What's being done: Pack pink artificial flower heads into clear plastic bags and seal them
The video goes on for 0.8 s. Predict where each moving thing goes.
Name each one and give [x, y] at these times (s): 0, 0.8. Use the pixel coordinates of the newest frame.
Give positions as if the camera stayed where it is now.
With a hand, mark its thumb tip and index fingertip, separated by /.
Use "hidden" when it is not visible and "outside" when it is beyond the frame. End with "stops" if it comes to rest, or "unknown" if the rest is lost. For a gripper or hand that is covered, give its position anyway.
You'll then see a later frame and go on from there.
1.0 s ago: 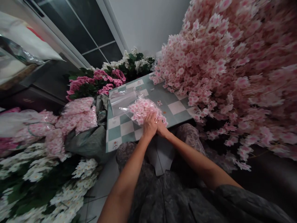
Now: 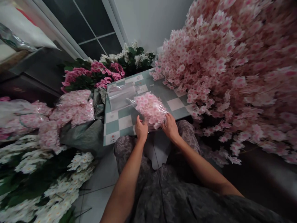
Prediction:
left hand: [145, 121]/[141, 115] [148, 128]/[144, 121]
right hand: [161, 124]/[162, 116] [157, 124]/[155, 123]

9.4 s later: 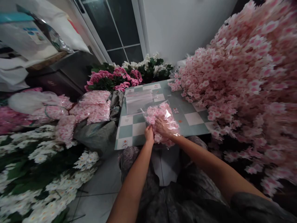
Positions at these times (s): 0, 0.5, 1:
left hand: [153, 125]/[153, 124] [154, 121]/[149, 121] [157, 138]/[152, 130]

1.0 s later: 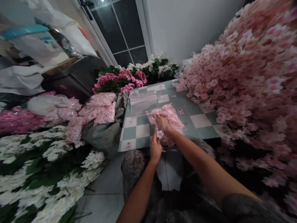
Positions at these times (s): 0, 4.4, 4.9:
left hand: [161, 141]/[156, 132] [150, 116]/[142, 112] [155, 114]/[147, 109]

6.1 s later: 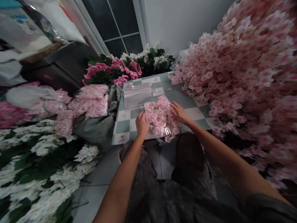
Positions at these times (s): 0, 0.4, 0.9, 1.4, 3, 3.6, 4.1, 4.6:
clear plastic bag of pink flower heads: [161, 118] [162, 118] [161, 115] [161, 115] [154, 113] [153, 112] [156, 112] [155, 114]
left hand: [147, 118]/[146, 113] [166, 143]/[156, 129] [173, 145]/[169, 140] [166, 136]/[166, 138] unknown
right hand: [171, 111]/[170, 105] [180, 129]/[179, 116] [173, 129]/[170, 121] [168, 138]/[163, 132] [152, 126]/[151, 125] unknown

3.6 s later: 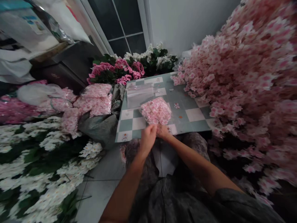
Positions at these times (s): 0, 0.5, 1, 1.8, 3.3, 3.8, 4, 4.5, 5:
clear plastic bag of pink flower heads: [156, 112] [158, 113] [158, 114] [158, 116] [157, 118] [158, 119] [158, 120] stops
thin clear adhesive backing strip: hidden hidden hidden hidden hidden [166, 143] [196, 141] hidden hidden
left hand: [158, 129]/[161, 129] [164, 121]/[165, 115] [163, 123]/[164, 115] [152, 115]/[149, 109] [154, 140]/[152, 144] [152, 141]/[151, 145] [151, 141]/[150, 145] [143, 144]/[142, 136] [153, 141]/[157, 135]

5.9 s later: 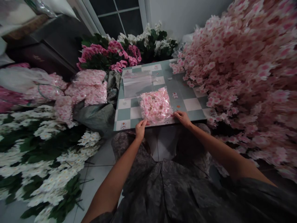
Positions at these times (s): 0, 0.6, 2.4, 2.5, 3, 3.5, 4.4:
left hand: [146, 121]/[148, 123] [143, 117]/[146, 120] [136, 120]/[137, 118] [134, 121]/[134, 117] [155, 112]/[151, 105] [154, 101]/[150, 96] [154, 102]/[150, 97]
right hand: [174, 113]/[174, 118] [173, 110]/[173, 112] [173, 110]/[173, 108] [174, 108]/[175, 107] [160, 111]/[159, 104] [154, 102]/[152, 96] [154, 103]/[153, 97]

